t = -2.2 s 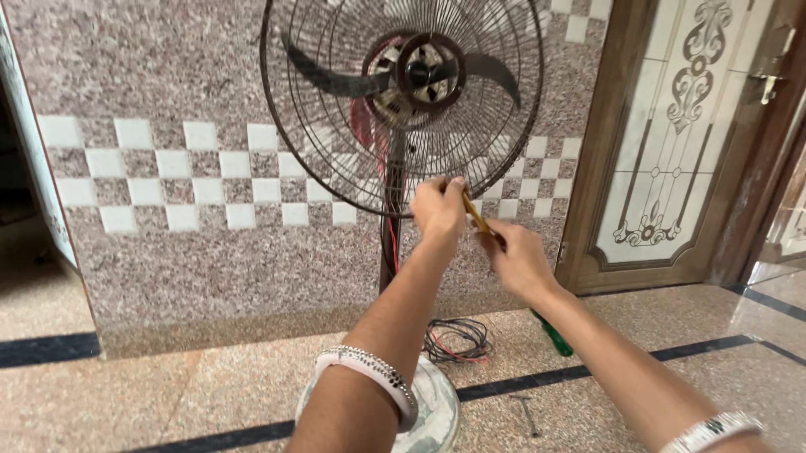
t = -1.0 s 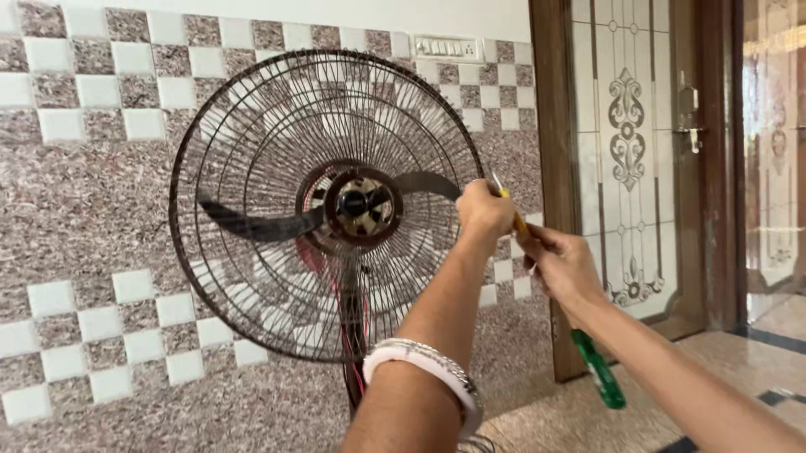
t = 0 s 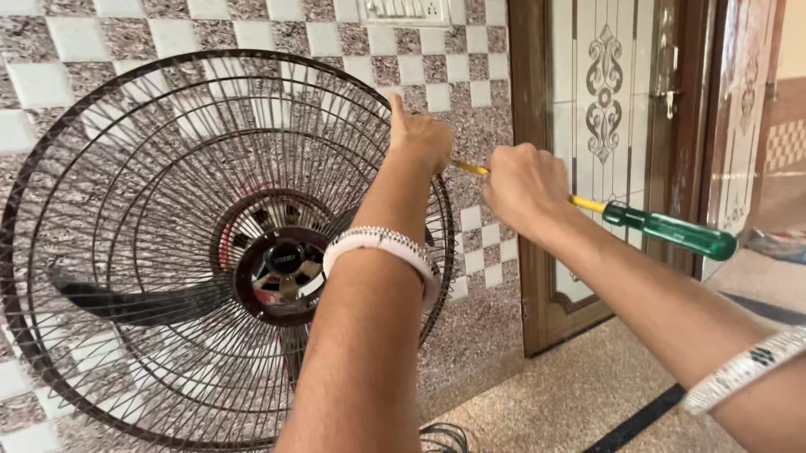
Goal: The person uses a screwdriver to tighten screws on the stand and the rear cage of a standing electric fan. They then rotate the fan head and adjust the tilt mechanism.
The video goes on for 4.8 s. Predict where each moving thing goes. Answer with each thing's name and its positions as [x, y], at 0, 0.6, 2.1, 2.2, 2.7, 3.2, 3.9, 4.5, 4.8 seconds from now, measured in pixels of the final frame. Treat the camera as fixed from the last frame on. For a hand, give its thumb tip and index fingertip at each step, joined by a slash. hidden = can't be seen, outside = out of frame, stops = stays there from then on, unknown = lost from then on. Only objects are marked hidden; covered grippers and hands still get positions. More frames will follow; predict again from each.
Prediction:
screwdriver with green handle and yellow shaft: [587, 205] [591, 195] [583, 188] [581, 193] [591, 184] [569, 196] [571, 206] [550, 204] [540, 229]
standing electric fan with wire cage: [282, 264] [275, 294] [272, 290] [272, 291] [266, 293] [271, 287] [265, 290] [265, 289] [271, 297]
left hand: [436, 150]/[431, 155] [435, 163]/[428, 160] [439, 156]/[428, 164] [439, 156]/[430, 161] [439, 153]/[436, 158] [432, 160]/[428, 163] [427, 163]/[424, 166] [427, 173]/[427, 167] [433, 165]/[432, 163]
right hand: [500, 179]/[504, 187] [487, 201]/[496, 199] [498, 189]/[497, 196] [497, 192]/[494, 199] [484, 194]/[487, 184] [476, 198]/[478, 193] [465, 187]/[471, 194] [458, 207]/[457, 208] [449, 213]/[444, 214]

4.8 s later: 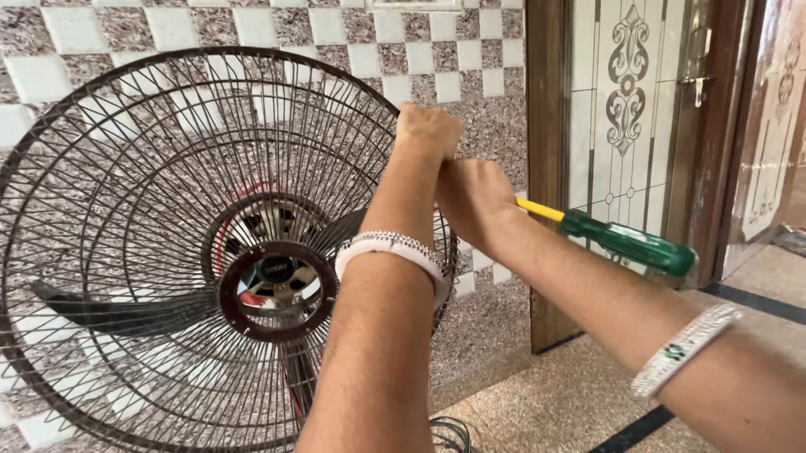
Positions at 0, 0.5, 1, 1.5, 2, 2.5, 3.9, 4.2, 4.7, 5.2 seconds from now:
screwdriver with green handle and yellow shaft: [555, 215] [596, 207] [594, 216] [588, 230] [590, 233] [581, 246] [599, 233] [590, 236] [597, 234] [596, 226]
left hand: [446, 142]/[445, 139] [442, 145]/[442, 140] [466, 177]/[435, 141] [451, 168]/[429, 152] [439, 151]/[435, 140] [436, 142]/[436, 139] [437, 152]/[435, 143] [443, 145]/[438, 137] [442, 127]/[443, 128] [444, 136]/[437, 137]
right hand: [460, 195]/[455, 195] [490, 190]/[495, 192] [487, 193]/[488, 190] [485, 192]/[490, 197] [477, 185]/[482, 193] [466, 187]/[459, 187] [480, 181]/[475, 190] [469, 181]/[471, 194] [485, 187]/[487, 190] [482, 184]/[491, 190]

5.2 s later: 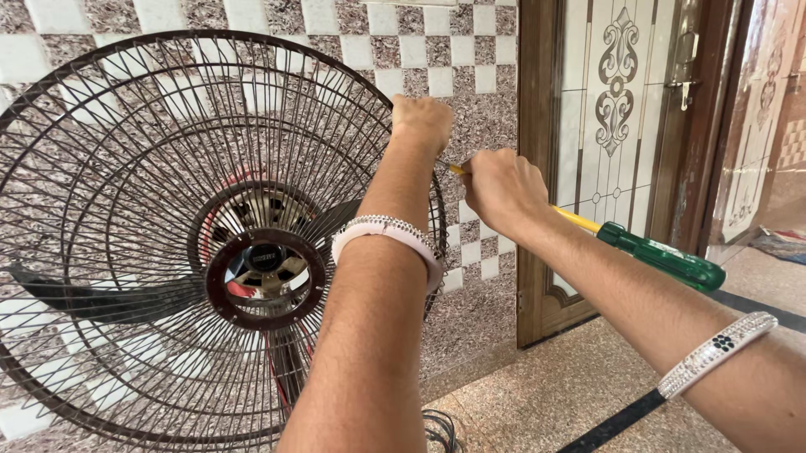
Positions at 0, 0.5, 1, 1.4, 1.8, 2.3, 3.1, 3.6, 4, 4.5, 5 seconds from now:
screwdriver with green handle and yellow shaft: [582, 221] [580, 216] [561, 202] [548, 214] [582, 195] [591, 193] [583, 199] [582, 212] [573, 245] [616, 277] [512, 262]
standing electric fan with wire cage: [262, 259] [262, 259] [250, 268] [254, 267] [256, 263] [258, 261] [256, 261] [246, 267] [229, 267] [215, 254] [215, 254]
left hand: [436, 133]/[430, 134] [435, 131]/[432, 132] [433, 131]/[431, 128] [437, 137]/[433, 132] [437, 130]/[436, 125] [437, 140]/[435, 134] [432, 135]/[427, 141] [436, 127]/[433, 134] [434, 139]/[427, 148] [425, 166]/[441, 151] [426, 252]/[429, 234]
right hand: [473, 179]/[481, 186] [471, 180]/[480, 184] [459, 185]/[462, 183] [454, 184]/[452, 189] [464, 180]/[466, 177] [472, 175]/[472, 185] [467, 181]/[469, 186] [461, 176]/[463, 182] [457, 180]/[464, 197] [481, 188]/[477, 192] [499, 257]/[489, 233]

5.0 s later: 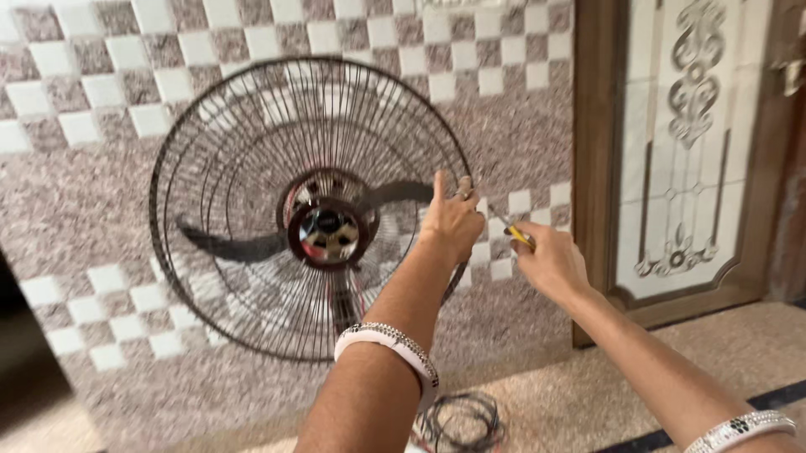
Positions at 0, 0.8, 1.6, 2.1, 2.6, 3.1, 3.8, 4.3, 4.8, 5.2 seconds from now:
screwdriver with green handle and yellow shaft: [535, 252] [487, 371] [487, 440] outside outside outside outside stops
left hand: [463, 238]/[468, 225] [421, 296]/[449, 272] outside/[449, 447] outside outside outside outside outside outside outside
right hand: [518, 245]/[514, 227] [459, 329]/[459, 322] outside/[484, 442] outside outside outside outside outside outside outside

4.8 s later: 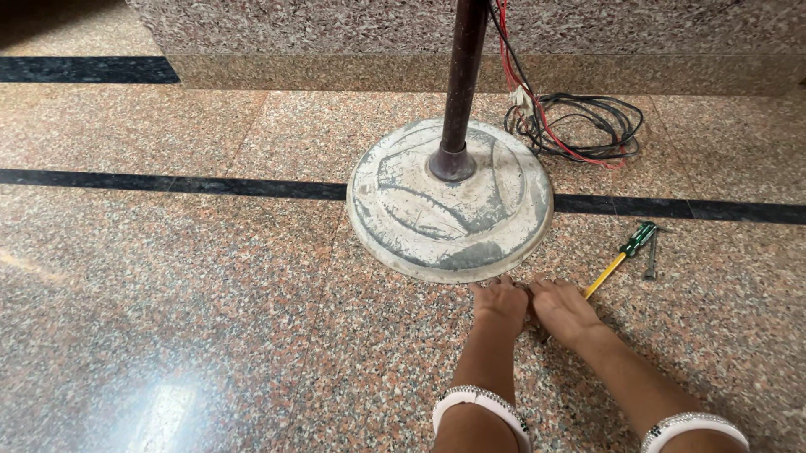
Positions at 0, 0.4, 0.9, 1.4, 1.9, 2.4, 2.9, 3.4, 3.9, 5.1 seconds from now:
flat metal wrench: hidden hidden hidden [483, 273] [426, 234] [359, 189] [361, 22] outside hidden hidden
left hand: [511, 322]/[512, 305] [504, 335]/[508, 308] [493, 316]/[494, 301] [462, 289]/[462, 262] [387, 276]/[385, 252] [318, 222]/[320, 218] outside unknown
right hand: [551, 304]/[536, 291] [547, 300]/[525, 277] [534, 294]/[521, 279] [490, 268]/[494, 250] [398, 248]/[400, 246] [356, 199]/[366, 201] [357, 3]/outside unknown

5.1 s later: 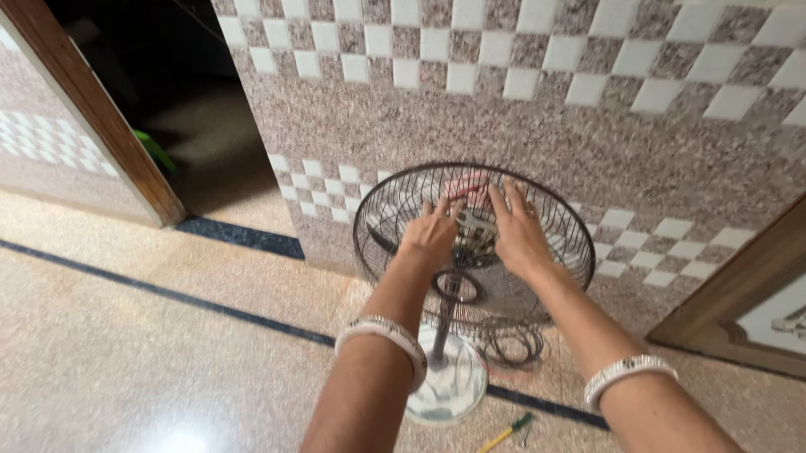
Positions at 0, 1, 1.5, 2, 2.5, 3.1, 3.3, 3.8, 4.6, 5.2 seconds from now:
standing electric fan with wire cage: [470, 245] [470, 245] [470, 245] [470, 245] [470, 245] [509, 252] [509, 253] [510, 252] [496, 252] [464, 255]
flat metal wrench: [474, 216] [483, 232] [487, 244] [495, 242] [494, 225] [524, 234] [527, 235] [519, 207] [490, 186] [446, 203]
left hand: [430, 244]/[458, 216] [437, 235]/[473, 178] [453, 244]/[473, 204] [458, 238]/[486, 204] [467, 230]/[482, 181] [495, 220]/[480, 188] [491, 220]/[477, 192] [490, 223]/[476, 193] [467, 200]/[444, 192] [452, 209]/[427, 207]
right hand: [512, 233]/[495, 184] [530, 246]/[501, 188] [530, 257]/[507, 197] [537, 262]/[521, 196] [539, 242]/[507, 192] [579, 240]/[533, 186] [576, 242]/[530, 193] [555, 217]/[525, 199] [507, 194]/[495, 208] [474, 223]/[447, 218]

